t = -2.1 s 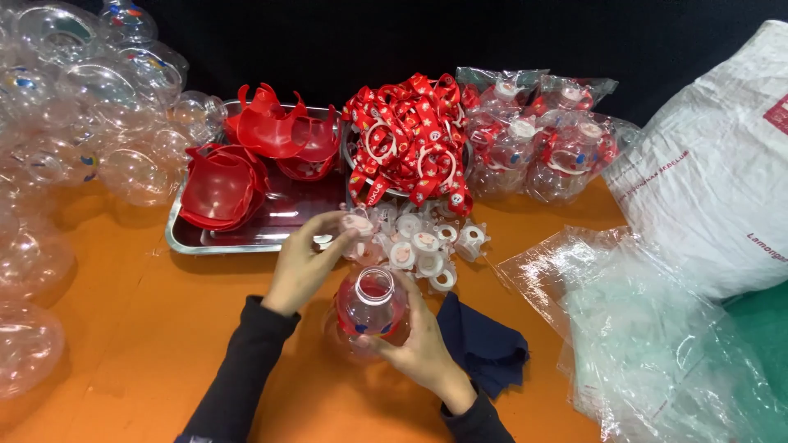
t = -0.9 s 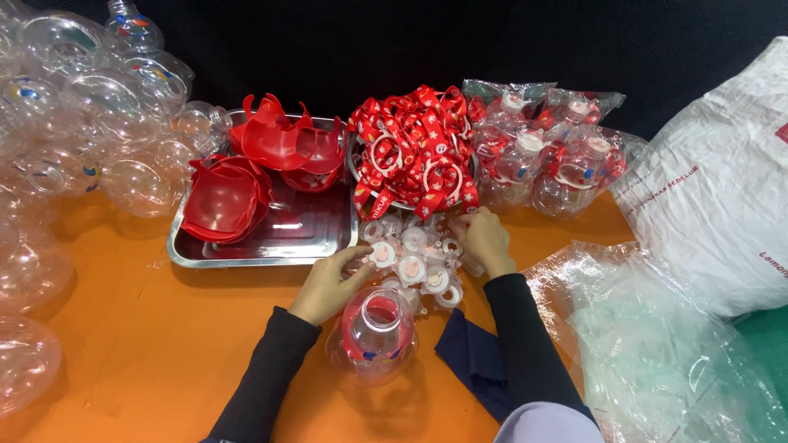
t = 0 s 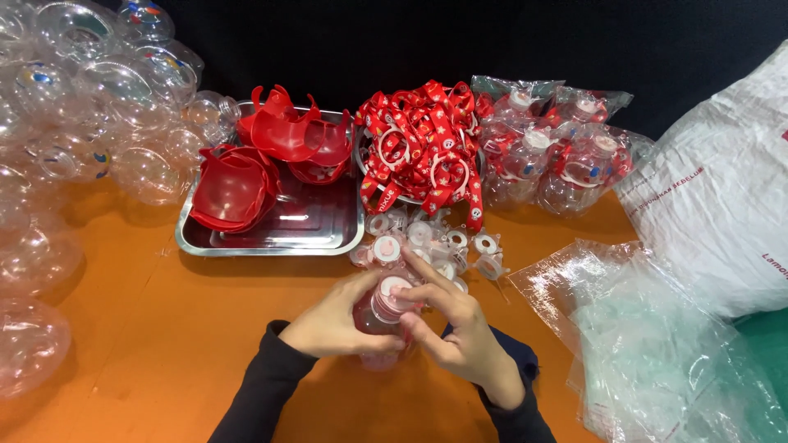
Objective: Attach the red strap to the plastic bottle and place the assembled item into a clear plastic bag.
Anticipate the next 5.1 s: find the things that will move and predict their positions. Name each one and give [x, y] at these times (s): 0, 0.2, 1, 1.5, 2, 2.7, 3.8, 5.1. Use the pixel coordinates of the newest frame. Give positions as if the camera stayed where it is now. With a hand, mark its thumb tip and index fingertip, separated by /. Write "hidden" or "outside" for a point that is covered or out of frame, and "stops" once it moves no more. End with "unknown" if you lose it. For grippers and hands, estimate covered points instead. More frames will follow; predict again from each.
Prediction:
clear plastic bottle with red trim: [383, 324] [382, 325] [382, 321] [384, 324] [384, 328] [386, 324] [385, 322] [324, 316]
white and pink bottle cap: [395, 293] [393, 294] [392, 292] [393, 294] [394, 297] [397, 294] [411, 277] hidden
left hand: [404, 339]/[409, 284] [398, 338]/[410, 284] [388, 336]/[405, 284] [402, 338]/[405, 269] [388, 342]/[405, 282] [400, 337]/[407, 277] [406, 331]/[408, 281] [334, 308]/[334, 253]
right hand: [404, 315]/[395, 300] [396, 317]/[395, 310] [383, 315]/[385, 301] [369, 332]/[390, 234] [370, 321]/[394, 272] [393, 322]/[382, 259] [396, 297]/[416, 240] [424, 268]/[437, 254]

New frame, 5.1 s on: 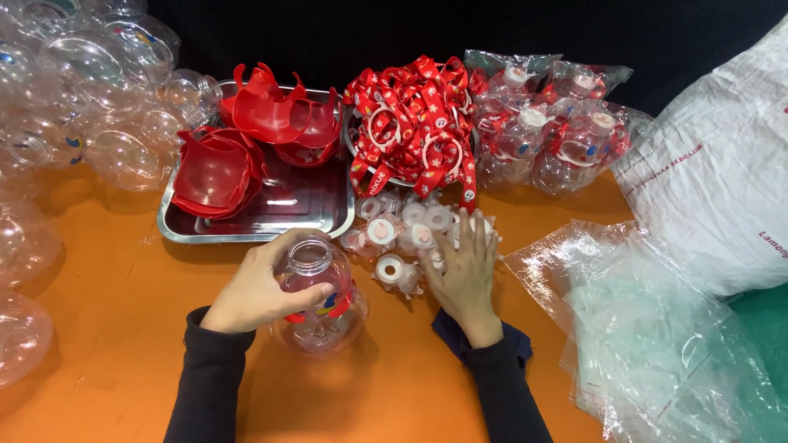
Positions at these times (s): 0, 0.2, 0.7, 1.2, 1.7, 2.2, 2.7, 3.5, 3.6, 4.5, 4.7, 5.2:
clear plastic bottle with red trim: [319, 302] [317, 303] [315, 308] [322, 306] [365, 316] [368, 324] [362, 322] [371, 320] stops
white and pink bottle cap: [355, 240] [355, 240] [355, 240] [359, 249] [401, 259] [368, 294] [363, 296] [369, 302] [367, 299] [375, 300] stops
left hand: [328, 294]/[326, 237] [329, 295]/[327, 239] [329, 294]/[329, 238] [332, 298]/[327, 232] [383, 325]/[383, 270] [386, 333]/[396, 276] [375, 340]/[385, 277] [384, 333]/[385, 274] [387, 330]/[390, 274] [383, 338]/[394, 274] [383, 344]/[387, 282] [392, 334]/[391, 275]
right hand: [420, 251]/[434, 237] [386, 280]/[397, 243] [404, 263]/[419, 244] [357, 259]/[360, 252] [421, 277]/[419, 275] [390, 315]/[371, 293] [379, 327]/[362, 307] [386, 338]/[359, 269] [387, 319]/[355, 288] [375, 324]/[375, 292] [349, 297]/[395, 292] [384, 322]/[362, 293]

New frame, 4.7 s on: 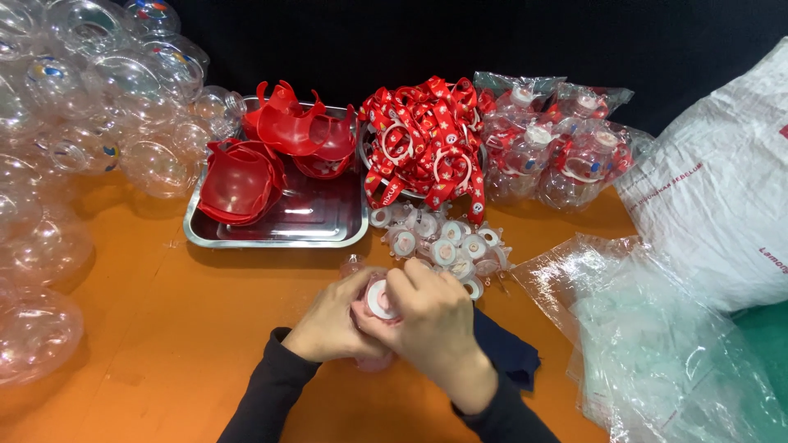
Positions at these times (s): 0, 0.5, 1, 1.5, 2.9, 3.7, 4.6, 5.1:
clear plastic bottle with red trim: [374, 327] [374, 325] [372, 330] [375, 328] [359, 316] [312, 315] [357, 336] [370, 335]
white and pink bottle cap: [384, 298] [385, 299] [382, 301] [386, 301] [448, 238] hidden hidden hidden
white bottle cap with tabs: hidden hidden hidden hidden hidden hidden [407, 226] [417, 257]
left hand: [388, 348]/[392, 288] [396, 338]/[396, 281] [386, 348]/[389, 285] [389, 341]/[388, 292] [368, 319]/[364, 262] [320, 305]/[310, 252] [367, 338]/[365, 281] [386, 345]/[380, 286]
right hand: [356, 301]/[400, 296] [390, 324]/[369, 295] [352, 298]/[391, 300] [388, 330]/[366, 272] [439, 254]/[449, 216] [390, 260]/[411, 226] [422, 247]/[398, 219] [428, 271]/[430, 261]

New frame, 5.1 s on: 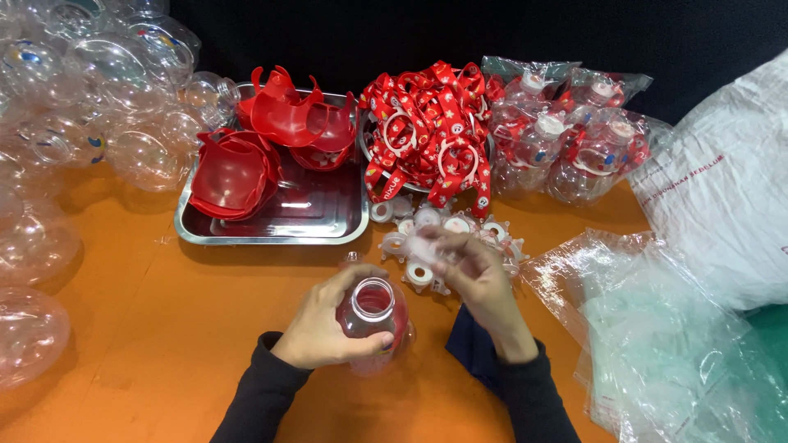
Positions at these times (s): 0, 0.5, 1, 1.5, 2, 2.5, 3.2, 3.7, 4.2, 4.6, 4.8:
clear plastic bottle with red trim: [373, 329] [372, 330] [371, 326] [371, 326] [364, 326] [371, 328] [371, 322] [369, 325] [372, 315] stops
white bottle cap with tabs: [422, 250] [381, 303] [382, 294] [379, 298] [381, 293] [382, 300] [470, 237] hidden hidden hidden hidden
white cap with pink center and tabs: hidden hidden hidden hidden hidden hidden hidden hidden hidden [397, 268] [385, 281]
left hand: [390, 339]/[384, 279] [388, 339]/[390, 285] [389, 331]/[380, 294] [391, 334]/[387, 271] [391, 332]/[387, 280] [396, 333]/[389, 275] [391, 334]/[376, 271] [361, 265]/[383, 246] [389, 321]/[395, 275] [398, 321]/[393, 260] [389, 312]/[394, 255]
right hand: [434, 264]/[436, 254] [388, 332]/[384, 316] [367, 321]/[379, 303] [389, 322]/[370, 289] [361, 312]/[385, 281] [393, 327]/[369, 289] [463, 248]/[473, 224] [418, 236]/[411, 222] [406, 233]/[401, 216] [408, 278]/[388, 244] [389, 303]/[365, 269]

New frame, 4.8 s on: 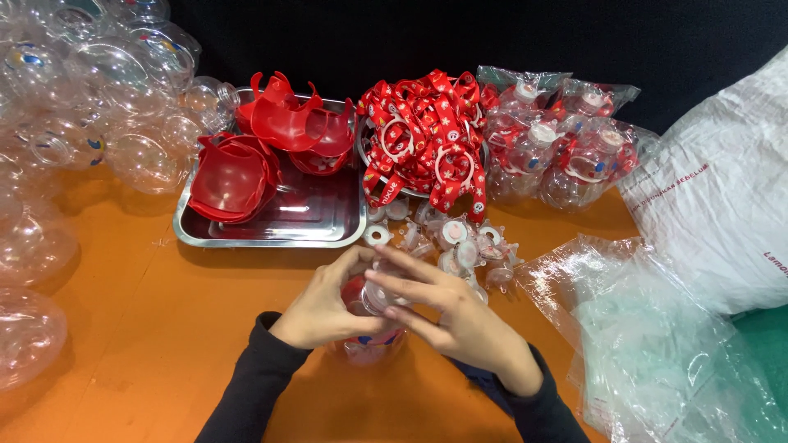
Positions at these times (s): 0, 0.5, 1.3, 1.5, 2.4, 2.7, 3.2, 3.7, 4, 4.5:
clear plastic bottle with red trim: [369, 320] [365, 320] [366, 316] [375, 315] [377, 315] [376, 317] [361, 308] [318, 306] [350, 311] [358, 309]
white cap with pink center and tabs: [383, 290] [372, 289] [374, 289] [380, 287] [383, 286] [383, 289] [356, 272] [304, 252] [347, 269] [356, 272]
left hand: [386, 321]/[392, 264] [384, 337]/[383, 268] [375, 338]/[375, 250] [392, 331]/[374, 238] [402, 334]/[370, 234] [402, 329]/[371, 230] [382, 312]/[355, 227] [336, 303]/[309, 217] [368, 316]/[351, 229] [374, 318]/[357, 238]
right hand: [387, 312]/[363, 278] [367, 321]/[351, 283] [351, 315]/[375, 253] [389, 324]/[358, 266] [368, 336]/[371, 251] [377, 315]/[371, 267] [413, 285]/[402, 228] [363, 272]/[356, 256] [394, 255]/[400, 227] [432, 291]/[477, 230]

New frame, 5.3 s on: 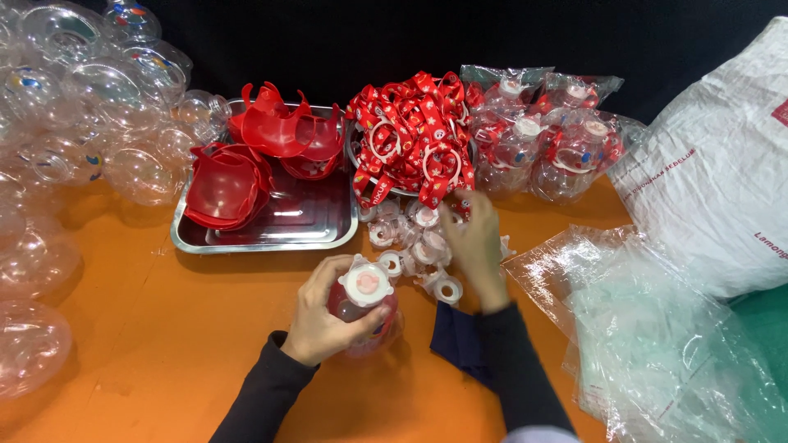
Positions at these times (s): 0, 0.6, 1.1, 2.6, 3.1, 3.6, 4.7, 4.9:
red printed strap with pink ring: [442, 172] [447, 151] [464, 111] [370, 267] [365, 269] [359, 267] [348, 275] [351, 279]
left hand: [385, 310]/[360, 268] [384, 309]/[362, 266] [317, 294]/[344, 247] [281, 287]/[287, 235] [365, 269]/[360, 245] [349, 256]/[338, 258] [350, 289]/[338, 258] [337, 293]/[338, 270]
right hand: [438, 208]/[456, 195] [458, 148]/[456, 152] [503, 80]/[499, 71] [405, 234]/[397, 231] [389, 225]/[377, 220] [388, 223]/[388, 210] [384, 245]/[376, 243] [389, 239]/[377, 244]

